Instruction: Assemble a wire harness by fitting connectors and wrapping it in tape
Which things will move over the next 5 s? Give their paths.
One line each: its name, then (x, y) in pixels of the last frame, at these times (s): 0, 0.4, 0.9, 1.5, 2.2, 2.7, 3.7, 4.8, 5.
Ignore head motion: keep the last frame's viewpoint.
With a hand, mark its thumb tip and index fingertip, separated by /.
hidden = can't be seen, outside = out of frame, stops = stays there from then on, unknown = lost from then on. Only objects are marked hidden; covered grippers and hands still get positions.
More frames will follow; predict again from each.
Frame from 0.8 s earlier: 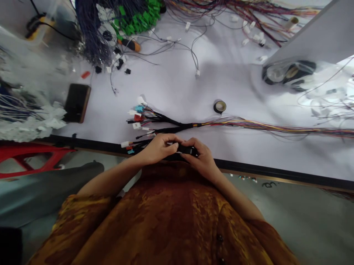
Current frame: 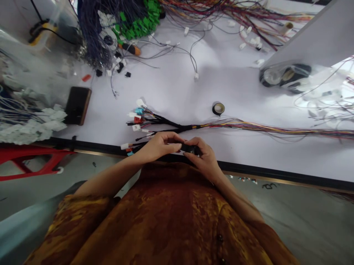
large black tape roll: (190, 149) (191, 149) (190, 152) (189, 152) (195, 139) (175, 160) (163, 163) (111, 141) (110, 139)
left hand: (180, 147)/(185, 143) (183, 147)/(185, 144) (180, 147)/(184, 146) (182, 149)/(185, 147) (190, 149)/(188, 126) (176, 166)/(182, 141) (165, 175)/(172, 145) (130, 148)/(108, 121) (130, 146)/(105, 120)
right hand: (184, 152)/(186, 147) (184, 153)/(186, 147) (184, 156)/(185, 148) (184, 156)/(185, 149) (195, 147)/(196, 138) (183, 161)/(178, 153) (170, 166)/(164, 157) (118, 141)/(122, 141) (116, 137)/(125, 139)

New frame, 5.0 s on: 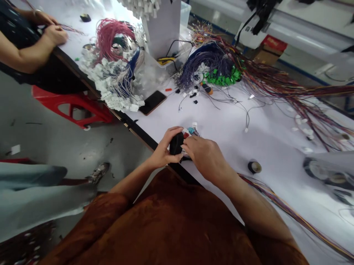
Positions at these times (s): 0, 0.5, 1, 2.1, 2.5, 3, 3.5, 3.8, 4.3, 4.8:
large black tape roll: (176, 144) (179, 142) (191, 156) (196, 159) (198, 159) (198, 163) (198, 162) (198, 164) (200, 161) (199, 166)
left hand: (183, 155)/(183, 130) (185, 154)/(186, 131) (192, 166)/(200, 146) (201, 170)/(203, 149) (200, 169)/(205, 150) (199, 172)/(209, 155) (200, 170)/(207, 153) (198, 171)/(209, 155) (202, 171)/(208, 154) (201, 175)/(209, 160)
right hand: (183, 145)/(186, 150) (185, 144)/(186, 147) (198, 157)/(196, 159) (205, 167)/(202, 165) (207, 167)/(205, 165) (208, 164)/(205, 167) (210, 170)/(205, 169) (210, 173)/(205, 171) (215, 165)/(210, 163) (209, 169)/(205, 172)

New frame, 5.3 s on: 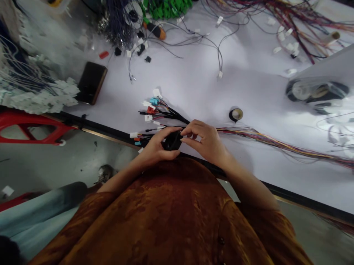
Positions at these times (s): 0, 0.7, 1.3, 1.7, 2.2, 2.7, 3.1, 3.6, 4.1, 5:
large black tape roll: (172, 141) (175, 152) (176, 154) (175, 164) (179, 166) (181, 163) (184, 160) (180, 162) (182, 158) (180, 157)
left hand: (179, 151)/(182, 131) (181, 163)/(188, 144) (180, 162)/(187, 145) (180, 170)/(188, 163) (182, 173)/(191, 163) (185, 170)/(193, 157) (187, 168)/(195, 150) (184, 167)/(194, 155) (185, 166)/(194, 152) (184, 164)/(191, 154)
right hand: (182, 138)/(182, 137) (183, 146)/(183, 150) (187, 152)/(187, 157) (186, 163)/(186, 167) (190, 165)/(188, 167) (193, 156)/(193, 160) (197, 160)/(192, 159) (191, 160)/(190, 164) (195, 159)/(191, 159) (196, 154)/(188, 153)

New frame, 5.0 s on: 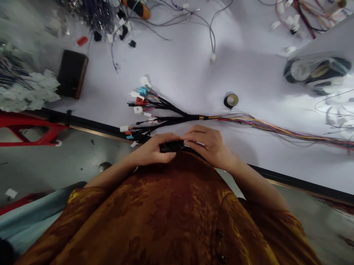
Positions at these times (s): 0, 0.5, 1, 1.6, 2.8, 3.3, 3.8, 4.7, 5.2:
large black tape roll: (171, 146) (171, 150) (175, 150) (179, 146) (175, 127) (176, 125) (176, 124) (179, 126) (173, 125)
left hand: (176, 154)/(184, 143) (178, 156)/(185, 149) (180, 158)/(186, 150) (184, 156)/(193, 143) (183, 135)/(180, 116) (184, 131)/(179, 112) (186, 139)/(180, 114) (185, 139)/(186, 115) (183, 127)/(179, 117)
right hand: (187, 142)/(180, 142) (182, 148)/(186, 154) (186, 147)/(182, 146) (186, 127)/(183, 134) (186, 131)/(185, 136) (185, 127)/(183, 128) (187, 128)/(187, 132) (189, 129)/(191, 133) (186, 131)/(188, 135)

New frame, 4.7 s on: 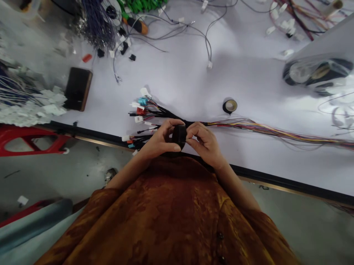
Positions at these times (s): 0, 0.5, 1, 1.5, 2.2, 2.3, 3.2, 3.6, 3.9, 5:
large black tape roll: (178, 136) (172, 135) (171, 135) (166, 129) (171, 134) (182, 148) (222, 149) (216, 149) (215, 155) (219, 125)
multicolored wire harness with black taped branches: (204, 124) (204, 124) (204, 124) (204, 124) (204, 124) (204, 124) (209, 125) (208, 128) (207, 129) (215, 130)
left hand: (183, 149)/(184, 125) (181, 137)/(177, 127) (180, 140)/(174, 130) (163, 126)/(159, 121) (165, 115)/(177, 120) (185, 128)/(195, 135) (209, 129)/(208, 126) (211, 128)/(208, 133) (210, 130)/(208, 130) (217, 135)/(213, 134)
right hand: (187, 139)/(189, 142) (185, 140)/(187, 144) (182, 137)/(178, 134) (185, 132)/(185, 135) (202, 148)/(199, 142) (202, 147)/(200, 133) (217, 154)/(227, 157) (209, 150)/(219, 153) (206, 154)/(218, 158) (213, 143)/(223, 116)

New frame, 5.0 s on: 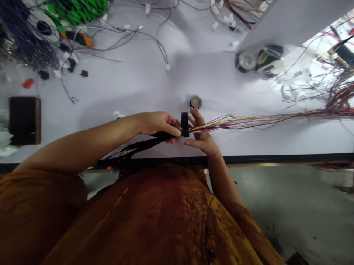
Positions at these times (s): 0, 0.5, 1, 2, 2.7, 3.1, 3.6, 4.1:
large black tape roll: (185, 124) (205, 136) (192, 128) (202, 141) (192, 154) (194, 148) (207, 145) (212, 153)
multicolored wire harness with black taped branches: (178, 132) (177, 133) (186, 138) (183, 126) (187, 123) (174, 124) stops
left hand: (181, 136)/(179, 136) (178, 136)/(176, 135) (194, 141)/(190, 147) (186, 133)/(190, 127) (198, 126)/(195, 129) (185, 117)/(188, 107) (205, 163)/(208, 130) (210, 164)/(217, 140)
right hand: (183, 143)/(187, 115) (224, 133)/(192, 137) (196, 146)/(195, 116) (195, 147)/(203, 128) (192, 163)/(190, 154) (196, 160)/(194, 154) (201, 159)/(200, 154) (223, 165)/(216, 153)

